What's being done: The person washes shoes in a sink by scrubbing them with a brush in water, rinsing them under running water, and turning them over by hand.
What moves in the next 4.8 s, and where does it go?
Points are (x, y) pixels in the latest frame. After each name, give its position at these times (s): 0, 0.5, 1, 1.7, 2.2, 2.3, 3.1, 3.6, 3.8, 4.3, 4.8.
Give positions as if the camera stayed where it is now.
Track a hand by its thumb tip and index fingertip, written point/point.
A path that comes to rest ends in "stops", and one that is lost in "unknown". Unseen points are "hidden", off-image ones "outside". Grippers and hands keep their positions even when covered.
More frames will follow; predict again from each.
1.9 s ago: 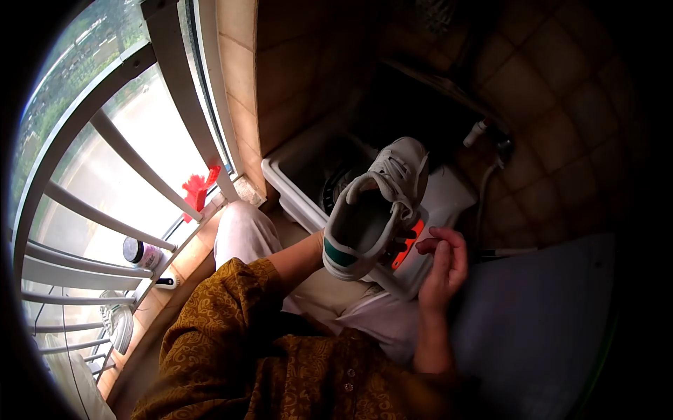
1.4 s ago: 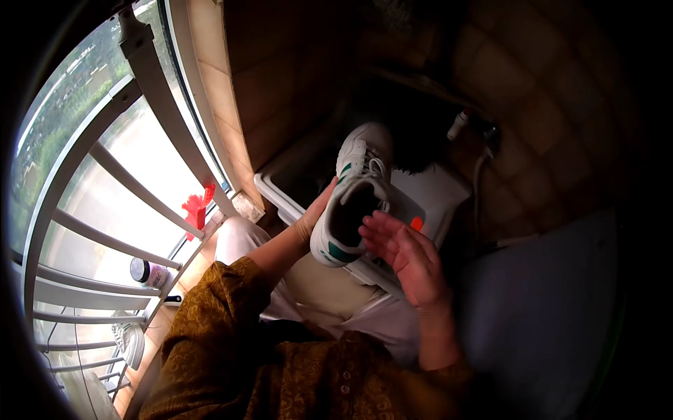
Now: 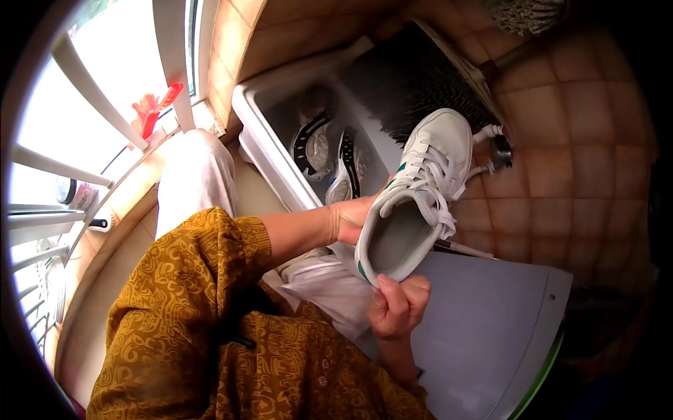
white sneaker with green stripes: (416, 191) (412, 189) (412, 200) (409, 193) (406, 197) (410, 196) (440, 225) (437, 221) (430, 225) (409, 167) (375, 145)
left hand: (399, 187)/(423, 213) (394, 172)/(418, 202) (404, 186)/(407, 187) (397, 196)/(400, 176) (402, 205)/(408, 169) (406, 213)/(415, 167) (414, 251)/(474, 176) (396, 228)/(458, 183) (397, 221)/(457, 181) (371, 194)/(366, 154) (323, 149)/(343, 164)
right hand: (374, 285)/(381, 279) (374, 278)/(380, 270) (385, 243)/(387, 224) (383, 242)/(389, 220) (402, 229)/(392, 210) (403, 232)/(394, 212) (432, 209)/(423, 192) (437, 202)/(425, 180) (421, 199)/(404, 178) (430, 201)/(420, 194) (461, 211)/(455, 208)

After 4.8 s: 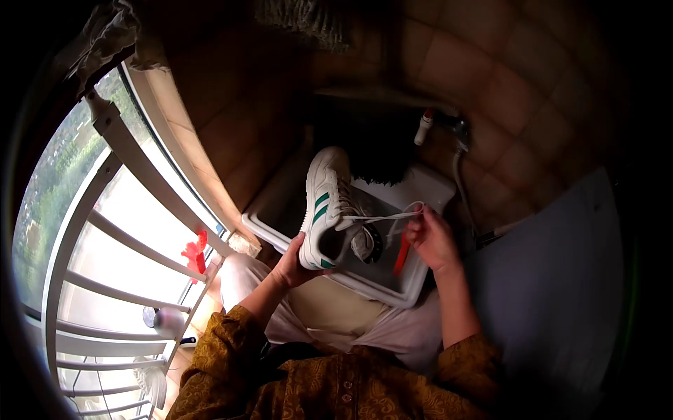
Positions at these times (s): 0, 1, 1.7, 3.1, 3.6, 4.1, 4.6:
white sneaker with green stripes: (328, 208) (313, 210) (313, 212) (379, 231) (380, 230) (377, 234) (374, 237)
left hand: (302, 230)/(326, 231) (299, 228)/(328, 235) (301, 231)/(327, 239) (343, 246)/(354, 253) (339, 235)/(355, 242) (342, 236)/(356, 249) (336, 230)/(361, 233)
right hand: (427, 209)/(420, 211) (328, 241)/(327, 223) (350, 228)/(352, 220) (413, 231)/(404, 227) (419, 229)/(406, 219) (415, 229)/(406, 225) (410, 216)/(409, 205)

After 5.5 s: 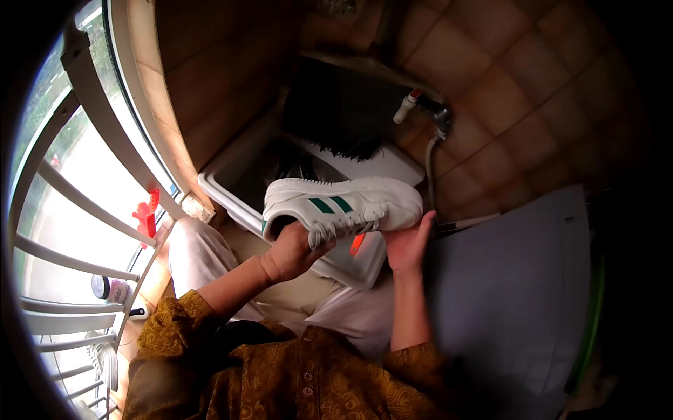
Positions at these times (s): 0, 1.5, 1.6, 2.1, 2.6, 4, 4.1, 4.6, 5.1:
white sneaker with green stripes: (342, 208) (280, 220) (280, 219) (286, 216) (290, 213) (294, 207) stops
left hand: (331, 250)/(338, 234) (290, 213)/(287, 211) (284, 214)/(285, 213) (286, 210)/(291, 211) (287, 222)/(293, 214) (289, 208)/(293, 201) (288, 208)/(291, 202) (284, 215)/(288, 210) (290, 212)/(295, 204)
right hand: (434, 211)/(402, 190) (331, 248)/(329, 240) (331, 246)/(329, 239) (334, 240)/(331, 235) (333, 241)/(329, 240) (338, 243)/(333, 238) stops

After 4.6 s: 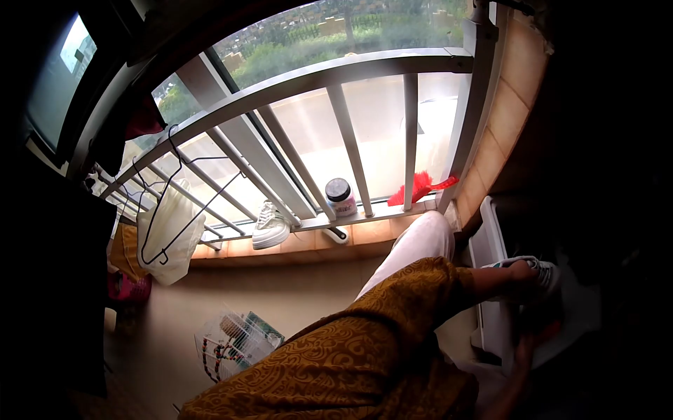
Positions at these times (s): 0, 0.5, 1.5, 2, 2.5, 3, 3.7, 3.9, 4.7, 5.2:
white sneaker with green stripes: (526, 277) (527, 277) (529, 279) (550, 258) (380, 73) (347, 50) (343, 54) (361, 65) (532, 299) (532, 298)
left hand: (520, 276)/(523, 275) (522, 278)/(527, 275) (527, 283)/(528, 287) (544, 247)/(543, 253) (327, 38)/(330, 41) (322, 5)/(321, 15) (304, 23)/(309, 23) (292, 33)/(300, 30) (539, 291)/(541, 295) (540, 292)/(543, 296)

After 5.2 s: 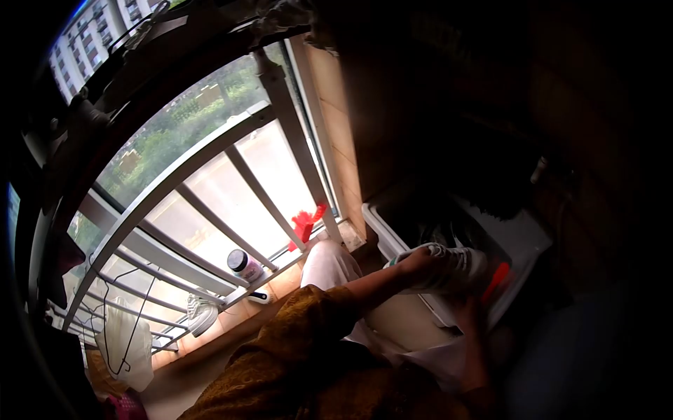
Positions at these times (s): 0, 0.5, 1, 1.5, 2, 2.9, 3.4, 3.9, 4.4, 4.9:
left hand: (446, 259)/(454, 260) (445, 269)/(449, 263) (442, 245)/(447, 258) (440, 249)/(444, 260) (442, 248)/(449, 258) (442, 245)/(449, 256) (442, 244)/(450, 256) (441, 251)/(442, 256) (443, 241)/(452, 256) (443, 241)/(453, 256)

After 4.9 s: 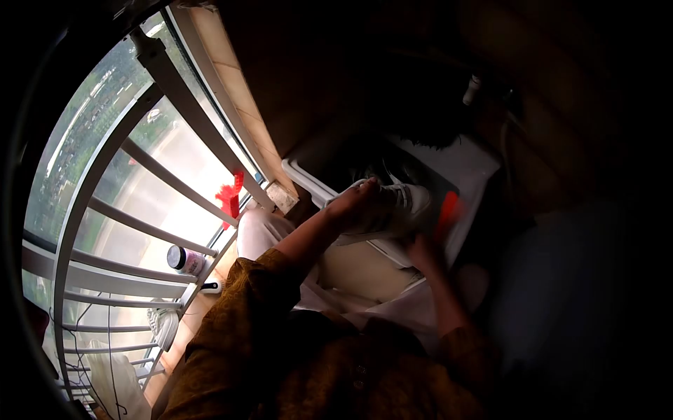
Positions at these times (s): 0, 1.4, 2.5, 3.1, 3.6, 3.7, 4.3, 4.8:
white sneaker with green stripes: (381, 212) (384, 211) (386, 212) (393, 207) (399, 203) (402, 203) (408, 205) (407, 205)
left hand: (374, 180)/(389, 194) (380, 182)/(388, 195) (379, 187)/(389, 202) (361, 217)/(368, 219) (354, 223)/(359, 213) (350, 218)/(354, 210) (345, 202)/(348, 179) (348, 210)/(341, 188)
right hand: (406, 237)/(413, 240) (406, 235)/(409, 236) (436, 213)/(432, 210) (430, 201)/(434, 191) (439, 197)/(446, 191) (445, 198)/(448, 192) (459, 207)/(459, 202) (464, 202)/(463, 197)

